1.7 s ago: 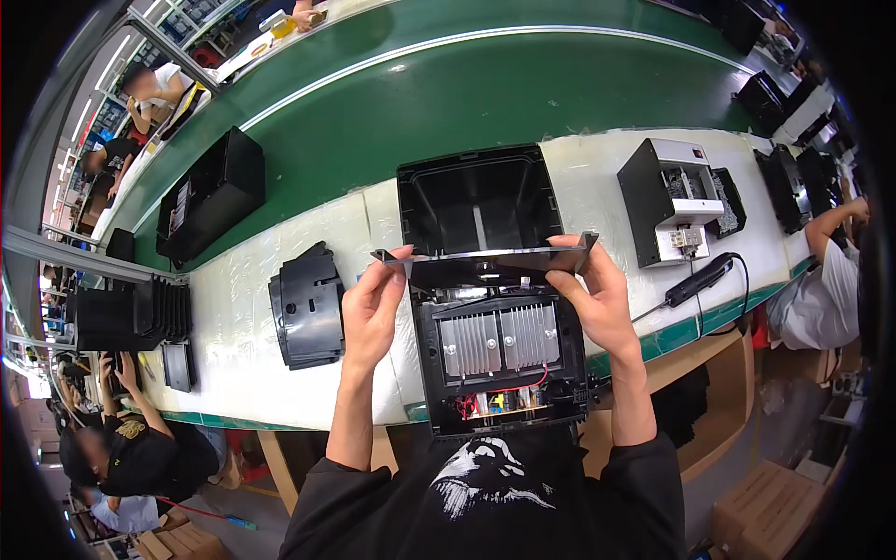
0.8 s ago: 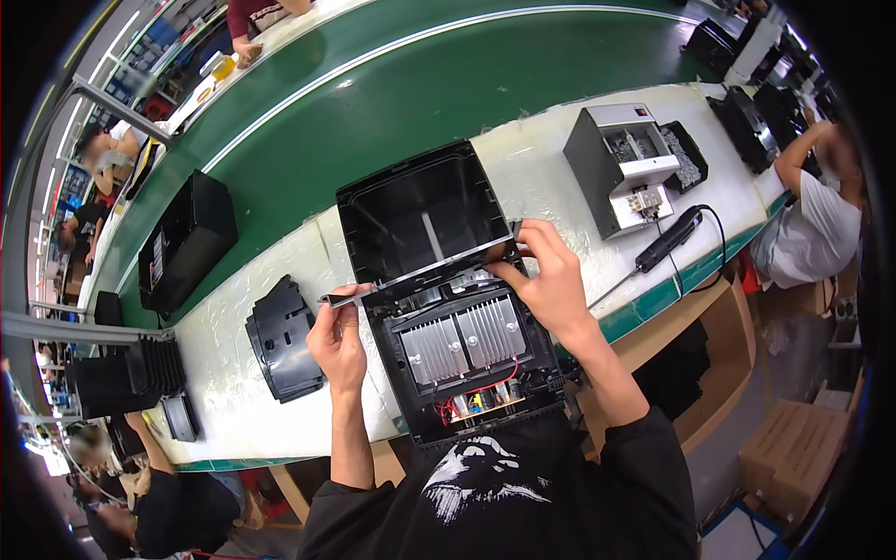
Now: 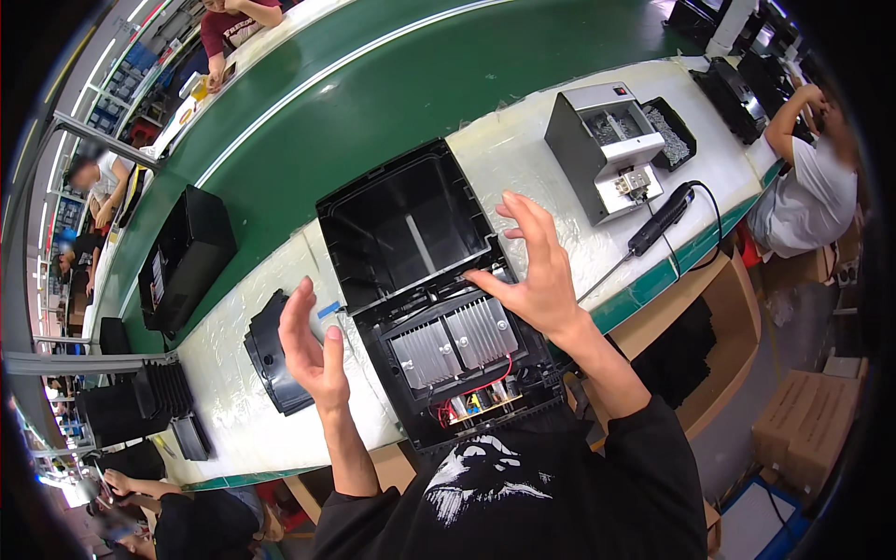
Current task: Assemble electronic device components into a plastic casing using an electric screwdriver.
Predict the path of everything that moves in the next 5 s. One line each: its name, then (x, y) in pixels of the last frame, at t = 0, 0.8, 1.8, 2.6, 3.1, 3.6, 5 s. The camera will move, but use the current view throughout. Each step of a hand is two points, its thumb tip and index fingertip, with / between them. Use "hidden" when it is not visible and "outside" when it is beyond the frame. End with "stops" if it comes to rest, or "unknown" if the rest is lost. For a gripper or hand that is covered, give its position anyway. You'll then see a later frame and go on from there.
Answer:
black plastic casing with heat sinks: (431, 297) (431, 297) (431, 297) (433, 292) (435, 286) (441, 265) (438, 276)
black plastic divider panel: (423, 284) (439, 277) (431, 251) stops
black electric screwdriver: (661, 221) (661, 221) (669, 220) (808, 246) (798, 251) (688, 56) (702, 441)
left hand: (334, 327)/(301, 291) (415, 288)/(424, 271) (391, 296)/(395, 278) (398, 403)/(364, 351) (399, 402)/(369, 356) (402, 373)/(377, 325) (405, 364)/(394, 335)
right hand: (478, 266)/(501, 200) (482, 261)/(483, 252) (664, 208)/(683, 219) (836, 287)/(793, 206) (822, 295)/(777, 207) (714, 19)/(685, 23) (650, 541)/(615, 410)

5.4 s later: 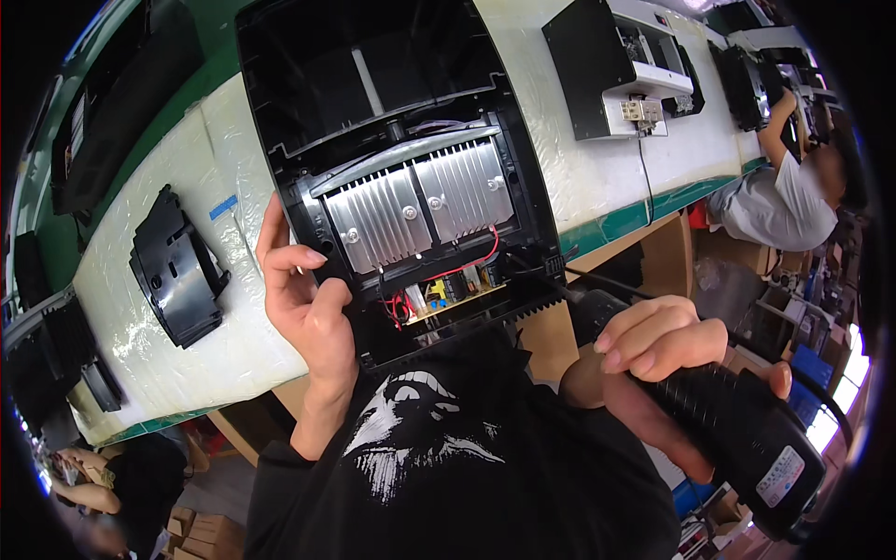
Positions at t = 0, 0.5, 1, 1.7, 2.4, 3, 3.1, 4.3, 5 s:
black plastic casing with heat sinks: (396, 154) (397, 154) (413, 148) (396, 146) (398, 148) (413, 145) (415, 145) (410, 153) (396, 123)
black electric screwdriver: (700, 406) (713, 374) (748, 436) (799, 245) (757, 52) (747, 512) (692, 538) (501, 491) (451, 460)
left hand: (336, 286)/(317, 262) (336, 289)/(308, 275) (342, 283)/(325, 265) (333, 285)/(319, 268) (344, 278)/(337, 254) (359, 274)/(346, 251) (366, 272)/(355, 246) (366, 268)/(364, 259) (387, 253)/(374, 271)
right hand: (691, 503)/(771, 352) (682, 472)/(729, 330) (742, 519)/(831, 419) (818, 303)/(795, 211) unknown

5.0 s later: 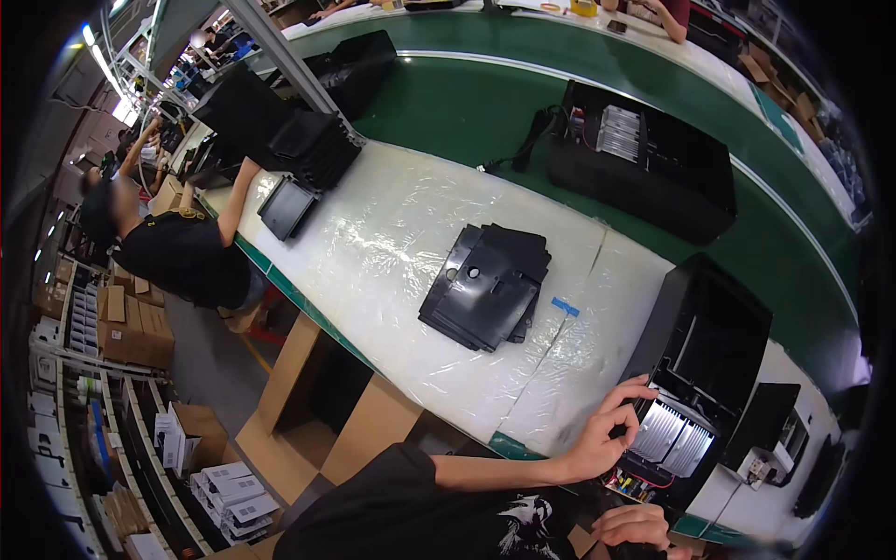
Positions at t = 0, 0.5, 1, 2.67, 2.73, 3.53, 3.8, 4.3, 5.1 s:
black plastic casing with heat sinks: (692, 385) (682, 402) (647, 414) stops
black electric screwdriver: (630, 546) outside hidden hidden hidden (804, 469) (791, 474) (781, 473) (782, 478)
left hand: (627, 436)/(623, 440) (619, 437)/(643, 424) (555, 447)/(556, 442) stops

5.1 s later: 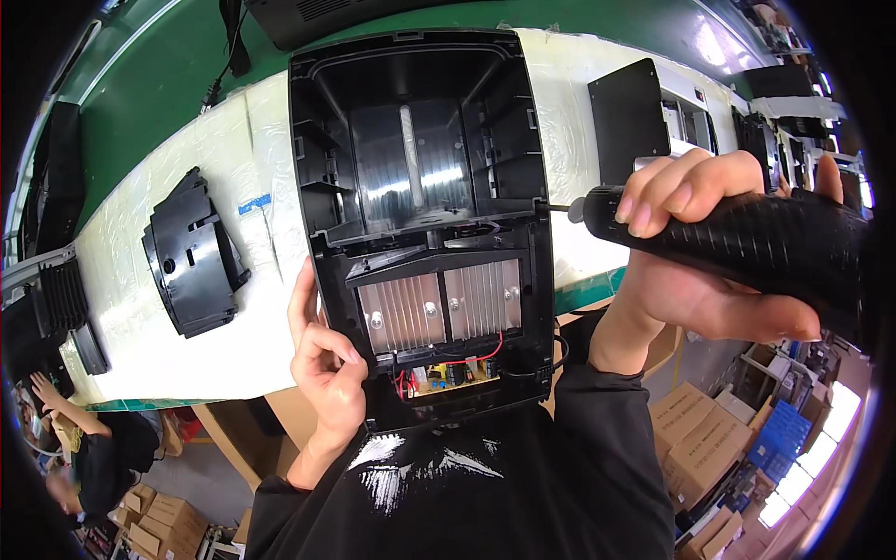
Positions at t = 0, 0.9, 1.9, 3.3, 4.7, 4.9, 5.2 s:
black plastic casing with heat sinks: (427, 231) (424, 231) (425, 230) (427, 263) (430, 285) stops
black plastic divider panel: (428, 225) (428, 225) (428, 225) (448, 240) (454, 262) stops
black electric screwdriver: (735, 241) (717, 215) (799, 331) hidden (854, 257) (829, 217) (779, 138)
left hand: (357, 360)/(343, 362) (359, 366)/(339, 370) (353, 359)/(336, 357) (295, 285)/(282, 274) (291, 296)/(290, 278) stops
right hand: (791, 389)/(765, 165) (773, 345)/(767, 119) (806, 385)/(810, 295) unknown

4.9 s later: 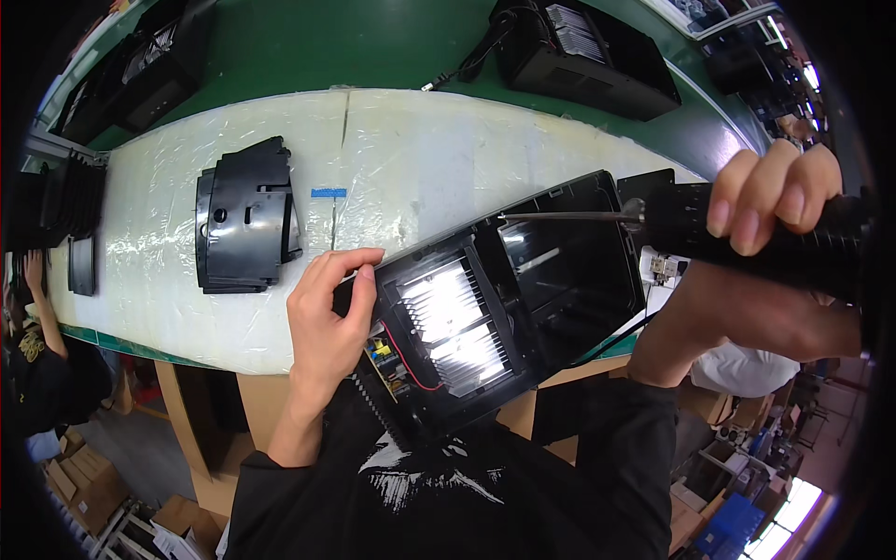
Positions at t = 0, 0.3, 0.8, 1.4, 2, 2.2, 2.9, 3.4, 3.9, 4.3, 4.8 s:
black plastic casing with heat sinks: (493, 294) (491, 298) (487, 300) (487, 305) (487, 308) (493, 303) (522, 219) (513, 213) (508, 234) (537, 244) (514, 232)
black plastic divider panel: (518, 284) (518, 284) (518, 284) (518, 284) (517, 287) (520, 291) (534, 219) (512, 213) (494, 232) (520, 230) (520, 230)
black electric screwdriver: (749, 231) (730, 206) (683, 205) (675, 191) (661, 179) (675, 173) (765, 421) (752, 398) (763, 355) (762, 237) (743, 479)
left hand: (366, 271)/(373, 257) (366, 271)/(372, 257) (365, 271)/(373, 259) (362, 280)/(373, 265) (356, 280)/(363, 278) (363, 280)/(369, 279) (441, 100)/(449, 62) (394, 122)/(446, 64) (497, 79)/(557, 78) (520, 147)/(584, 132) (490, 382)/(518, 358)

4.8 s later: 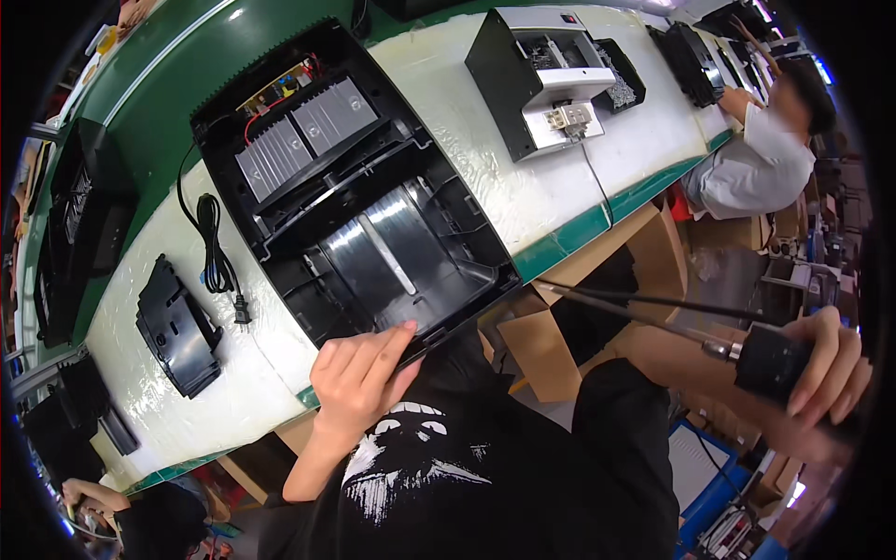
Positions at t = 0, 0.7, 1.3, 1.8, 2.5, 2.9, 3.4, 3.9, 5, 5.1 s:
black plastic casing with heat sinks: (350, 199) (350, 193) (353, 196) (355, 197) (357, 203) (366, 205) (358, 205) (359, 202) (364, 201) (370, 185)
black plastic divider panel: (346, 195) (346, 195) (346, 195) (346, 195) (346, 195) (346, 195) (346, 195) (346, 195) (355, 190) (363, 176)
black electric screwdriver: (791, 371) (723, 306) (683, 306) (672, 305) (727, 361) (760, 329) (762, 296) (753, 216) (796, 211) (834, 343)
left hand: (407, 357)/(408, 327) (406, 359)/(407, 328) (414, 361)/(412, 329) (412, 360)/(411, 329) (408, 354)/(406, 326) (396, 359)/(391, 333) (390, 360)/(377, 339) (396, 362)/(379, 341) (401, 361)/(375, 341) (414, 354)/(389, 335)
right hand: (827, 436)/(835, 400) (773, 451)/(715, 308) (722, 416)/(743, 174) (717, 420)/(738, 210) (785, 462)/(760, 371) (779, 459)/(792, 335) (780, 400)/(775, 270) (783, 300)/(747, 177) unknown

